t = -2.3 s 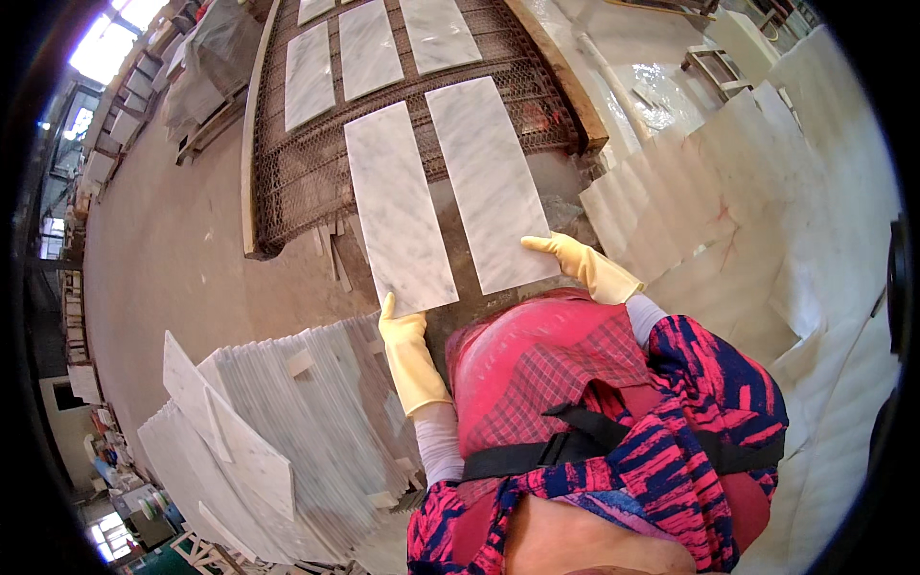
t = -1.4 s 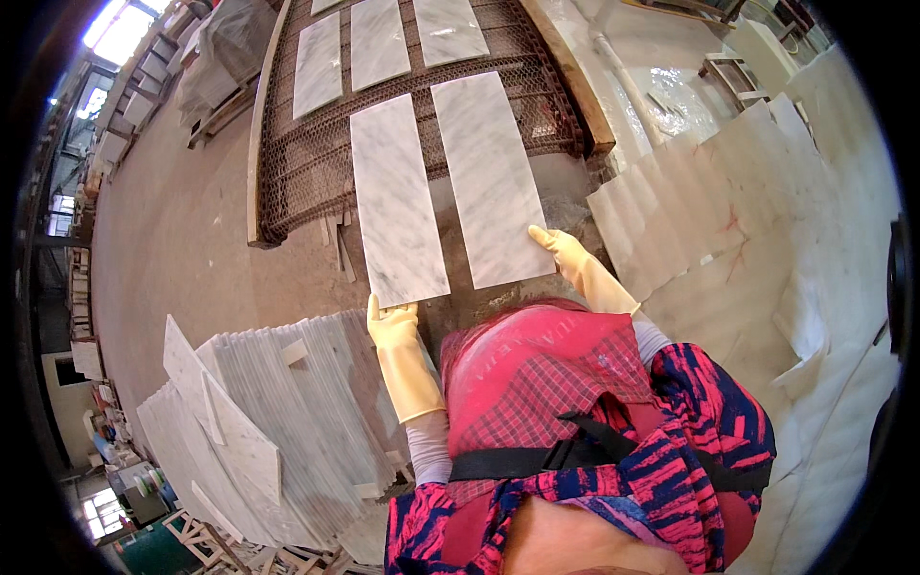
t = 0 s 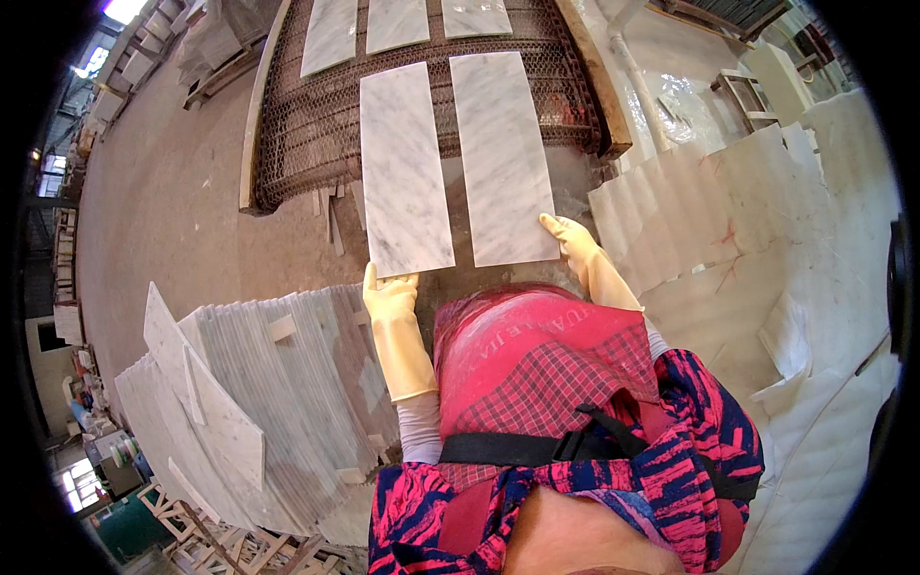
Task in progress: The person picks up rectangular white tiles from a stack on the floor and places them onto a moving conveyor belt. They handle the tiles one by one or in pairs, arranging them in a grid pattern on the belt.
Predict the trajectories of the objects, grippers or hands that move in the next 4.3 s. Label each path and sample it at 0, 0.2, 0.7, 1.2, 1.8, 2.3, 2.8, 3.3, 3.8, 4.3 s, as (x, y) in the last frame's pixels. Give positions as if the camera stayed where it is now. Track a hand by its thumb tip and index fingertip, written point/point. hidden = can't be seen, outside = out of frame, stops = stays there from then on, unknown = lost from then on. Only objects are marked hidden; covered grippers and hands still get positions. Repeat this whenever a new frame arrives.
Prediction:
white marble tile: (407, 170) (406, 169) (404, 166) (404, 163) (402, 160) (402, 155) (404, 153) (404, 149) (402, 145) (402, 141)
white marble tile: (505, 157) (505, 156) (504, 153) (502, 148) (503, 145) (502, 141) (503, 138) (502, 136) (480, 132) (480, 132)
left hand: (370, 264)/(379, 249) (368, 261)/(379, 247) (368, 255)/(378, 242) (367, 253)/(377, 239) (366, 250)/(376, 238) (364, 249)/(375, 236) (366, 251)/(377, 238) (370, 248)/(382, 236) stops
right hand: (542, 214)/(532, 223) (543, 213)/(536, 222) (543, 207)/(536, 217) (559, 203)/(538, 209) (559, 206)/(539, 209) (556, 204)/(536, 207) (559, 203)/(537, 205) (560, 204)/(539, 207) (590, 210)/(572, 209) (587, 222)/(569, 222)

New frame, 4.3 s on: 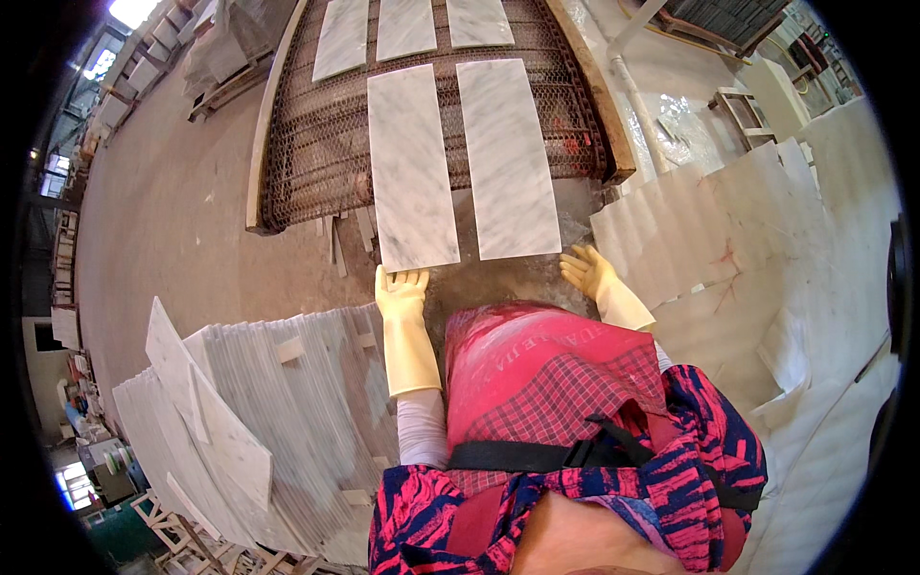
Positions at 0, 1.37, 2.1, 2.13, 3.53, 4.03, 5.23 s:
white marble tile: (411, 167) (386, 171) stops
left hand: (378, 269)/(390, 255) (457, 420)/(460, 416) (538, 479)/(538, 476) (544, 483)/(545, 480) (546, 534)/(547, 524) (528, 534)/(533, 523) (472, 528)/(487, 531)
right hand: (589, 246)/(572, 246) (604, 330)/(602, 339) (593, 317)/(597, 321) (595, 315)/(599, 320) (482, 441)/(487, 429) (487, 446)/(491, 433) (428, 467)/(422, 450)

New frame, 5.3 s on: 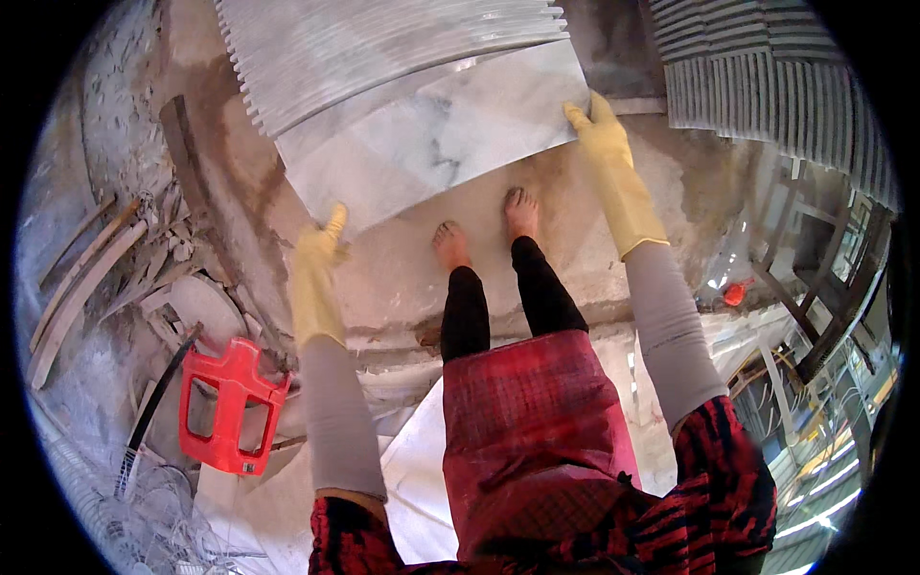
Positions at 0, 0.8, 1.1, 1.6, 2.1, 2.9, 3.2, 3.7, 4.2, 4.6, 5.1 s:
white marble tile with dark vein: (443, 139) (493, 160) (499, 184) (590, 363) (767, 483) (818, 478) (851, 438) hidden hidden hidden hidden
white marble tile: hidden hidden hidden hidden hidden (839, 456) (871, 397) hidden hidden hidden hidden
left hand: (344, 204)/(331, 225) (343, 224)/(369, 218) (357, 243)/(384, 229) (386, 364)/(429, 345) (630, 465)/(633, 391) (801, 457)/(827, 425) (841, 411)/(858, 386) unknown
right hand: (567, 105)/(587, 95) (512, 165)/(506, 155) (528, 178)/(521, 159) (624, 355)/(618, 308) (769, 474)/(782, 431) (808, 463)/(820, 437) (834, 431)/(843, 404) (873, 393)/(880, 370) unknown

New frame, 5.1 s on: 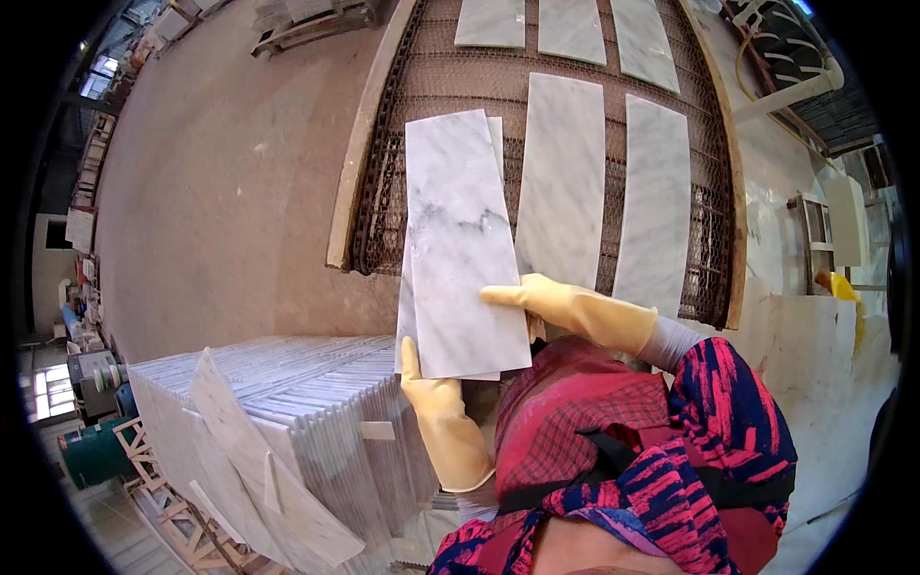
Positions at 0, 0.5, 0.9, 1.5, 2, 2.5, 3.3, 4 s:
white marble tile with dark vein: (463, 241) (513, 222) (574, 222) (674, 246) (671, 282) (625, 376) (646, 435) (666, 399)
white marble tile: (407, 295) (434, 288) (449, 255) (455, 178) (452, 182) (452, 182) (452, 182) (449, 171)
left hand: (433, 342)/(417, 329) (392, 336)/(405, 320) (408, 343)/(408, 321) (414, 258)/(410, 243) (392, 283)/(399, 265) (491, 410)/(508, 386) (511, 401)/(528, 383) (418, 234)/(395, 218)
right hand: (487, 296)/(499, 316) (553, 260)/(547, 264) (610, 279)/(604, 274) (686, 310)/(678, 300) (679, 339)/(671, 329) (636, 422)/(628, 405) (651, 464)/(640, 448) (666, 435)/(659, 423)

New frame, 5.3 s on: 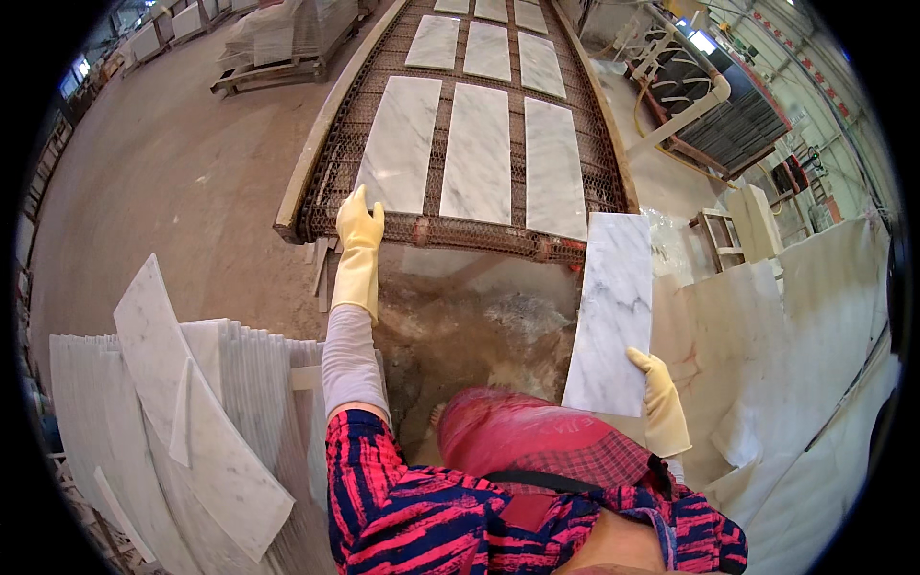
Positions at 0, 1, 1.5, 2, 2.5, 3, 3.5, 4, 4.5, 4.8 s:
white marble tile with dark vein: (612, 313) (612, 315) (624, 305) (584, 342) (572, 385) (581, 369) (554, 350) (541, 347) (537, 344) (542, 349)
left hand: (379, 203)/(362, 186) (537, 360)/(550, 380) (575, 360)/(590, 365) (568, 406)/(574, 391) (551, 436)/(555, 421) (562, 418)/(565, 400) (527, 439)/(519, 407) (516, 410)/(519, 408) (502, 403)/(510, 404) (509, 408)/(521, 408)
right hand: (633, 350)/(619, 350) (626, 344)/(604, 342) (638, 339)/(618, 329) (619, 369)/(579, 359) (601, 401)/(559, 392) (600, 382)/(562, 377) (575, 382)/(549, 383) (567, 377)/(540, 384) (566, 352)/(545, 356) (570, 361)/(551, 363)

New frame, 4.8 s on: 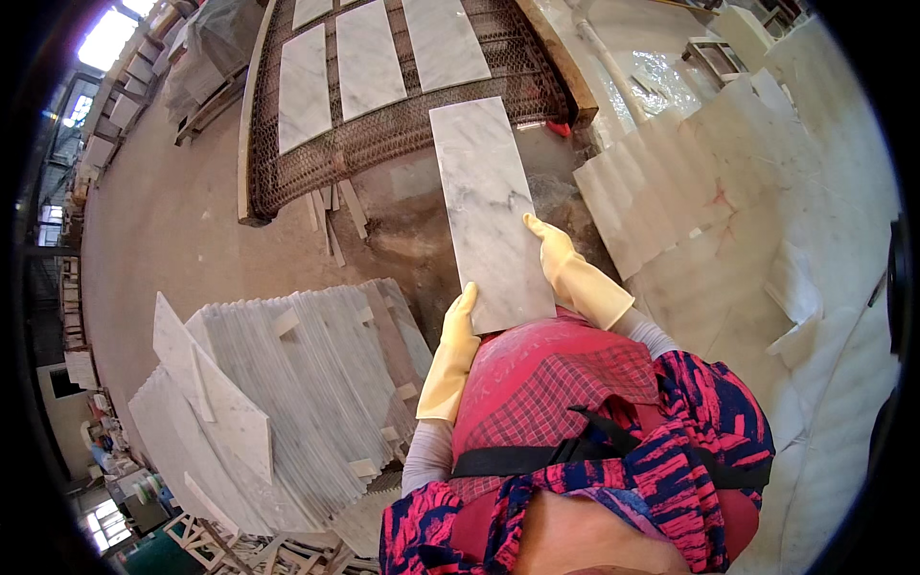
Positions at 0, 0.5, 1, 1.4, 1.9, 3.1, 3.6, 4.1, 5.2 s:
white marble tile with dark vein: (492, 214) (491, 212) (501, 200) (504, 195) (504, 195) hidden (487, 196) (496, 188) (491, 187)
left hand: (471, 284)/(491, 282) (476, 280)/(493, 281) (464, 280)/(477, 279) (256, 490)/(243, 483) (255, 496)/(248, 499) (273, 496)/(273, 496) (276, 503)/(279, 501) (272, 497)/(277, 494) (249, 494)/(251, 495)
right hand: (526, 217)/(514, 226) (532, 226)/(514, 236) (541, 235)/(529, 257) (546, 231)/(536, 256) (542, 227)/(544, 250) unknown

